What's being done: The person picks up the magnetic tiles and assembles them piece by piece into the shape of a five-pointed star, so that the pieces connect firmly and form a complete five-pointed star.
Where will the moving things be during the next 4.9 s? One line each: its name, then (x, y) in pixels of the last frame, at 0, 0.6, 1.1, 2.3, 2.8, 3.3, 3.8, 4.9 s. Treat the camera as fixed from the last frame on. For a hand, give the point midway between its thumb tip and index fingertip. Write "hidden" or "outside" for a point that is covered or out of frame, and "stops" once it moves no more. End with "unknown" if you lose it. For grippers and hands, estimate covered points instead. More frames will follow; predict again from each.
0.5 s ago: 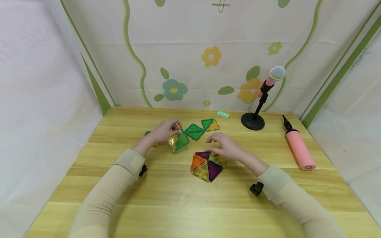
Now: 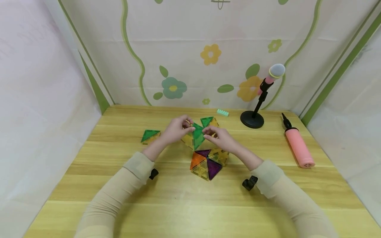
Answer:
green and yellow magnetic tile pair: (193, 137) (203, 138) (203, 142) (203, 146) (203, 146) (201, 146) (204, 144) (219, 152)
green and yellow magnetic tile pair: (151, 137) (151, 137) (151, 137) (151, 137) (151, 137) (152, 137) (153, 137) (156, 143)
left hand: (194, 127) (196, 131) (197, 136) (191, 135) (168, 129) (156, 135) (157, 136) (158, 140)
right hand: (203, 135) (213, 134) (212, 140) (209, 140) (206, 152) (205, 160) (206, 158) (211, 155)

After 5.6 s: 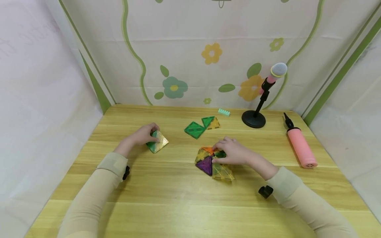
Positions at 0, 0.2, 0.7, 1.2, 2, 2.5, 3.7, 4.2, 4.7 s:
green and yellow magnetic tile pair: (157, 142) (157, 142) (163, 139) (178, 134) (203, 138) (210, 138) (209, 143) stops
left hand: (158, 136) (159, 133) (166, 128) (179, 122) (201, 126) (204, 133) (201, 133) (195, 125) (194, 128)
right hand: (212, 157) (212, 158) (211, 154) (208, 142) (213, 132) (219, 135) (218, 141) (214, 150) (213, 156)

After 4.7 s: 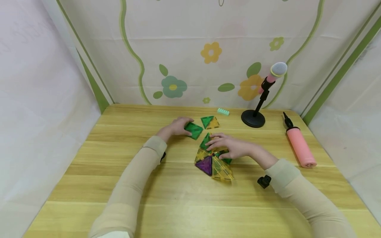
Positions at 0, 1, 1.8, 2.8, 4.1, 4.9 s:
green and yellow magnetic tile pair: (226, 157) (227, 165) (223, 165) stops
green and yellow magnetic tile pair: (207, 143) (220, 150) (221, 150) (225, 149) stops
all-green magnetic tile pair: (193, 130) (184, 136) (183, 138) (192, 131) (212, 132) (210, 137)
left hand: (193, 128) (184, 134) (182, 132) (190, 125) (204, 130) (204, 134)
right hand: (213, 156) (214, 155) (213, 153) (213, 137) (221, 130) (218, 135)

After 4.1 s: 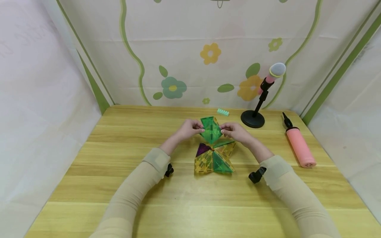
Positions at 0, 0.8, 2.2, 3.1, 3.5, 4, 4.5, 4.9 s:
green and yellow magnetic tile pair: (222, 163) (222, 163) (222, 164) (222, 165) (217, 166) (210, 167) (203, 166) (203, 166)
green and yellow magnetic tile pair: (226, 148) (226, 148) (224, 148) (225, 151) (226, 153) (223, 160) (222, 166) (222, 166)
all-green magnetic tile pair: (211, 132) (210, 136) (209, 137) (212, 139) (216, 139) (218, 142) (219, 150) (219, 150)
green and yellow magnetic tile pair: (210, 120) (210, 120) (210, 122) (196, 125) (186, 129) stops
left hand: (204, 130) (204, 135) (203, 128) (189, 132) (180, 134) (181, 129) stops
right hand: (221, 130) (217, 135) (214, 149) (218, 151) (218, 152) (215, 152) (213, 152) (211, 153)

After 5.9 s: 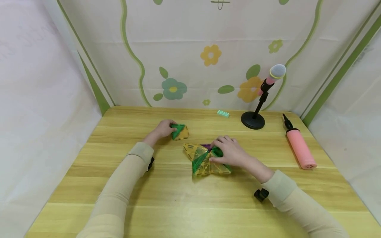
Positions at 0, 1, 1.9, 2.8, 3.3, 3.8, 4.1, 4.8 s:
multicolored magnetic tile star base: (209, 158) (209, 158) (209, 158) (209, 158) (209, 158) (209, 158) (209, 158) (205, 147)
green and yellow magnetic tile pair: (200, 163) (200, 164) (200, 164) (200, 164) (200, 164) (200, 164) (200, 164) (196, 153)
green and yellow magnetic tile pair: (220, 167) (221, 163) (221, 163) (221, 163) (221, 163) (220, 164) (220, 164) (216, 152)
all-green magnetic tile pair: (217, 152) (223, 150) (223, 150) (223, 150) (223, 150) (223, 150) (223, 149) (219, 140)
green and yellow magnetic tile pair: (180, 132) (193, 125) (206, 131) (207, 139) (207, 140) (207, 139) (206, 139) (204, 130)
left hand: (176, 127) (187, 121) (199, 127) (202, 137) (196, 136) (185, 145) (185, 146) (182, 135)
right hand: (210, 155) (215, 134) (216, 130) (213, 137) (222, 137) (234, 145) (233, 145) (229, 135)

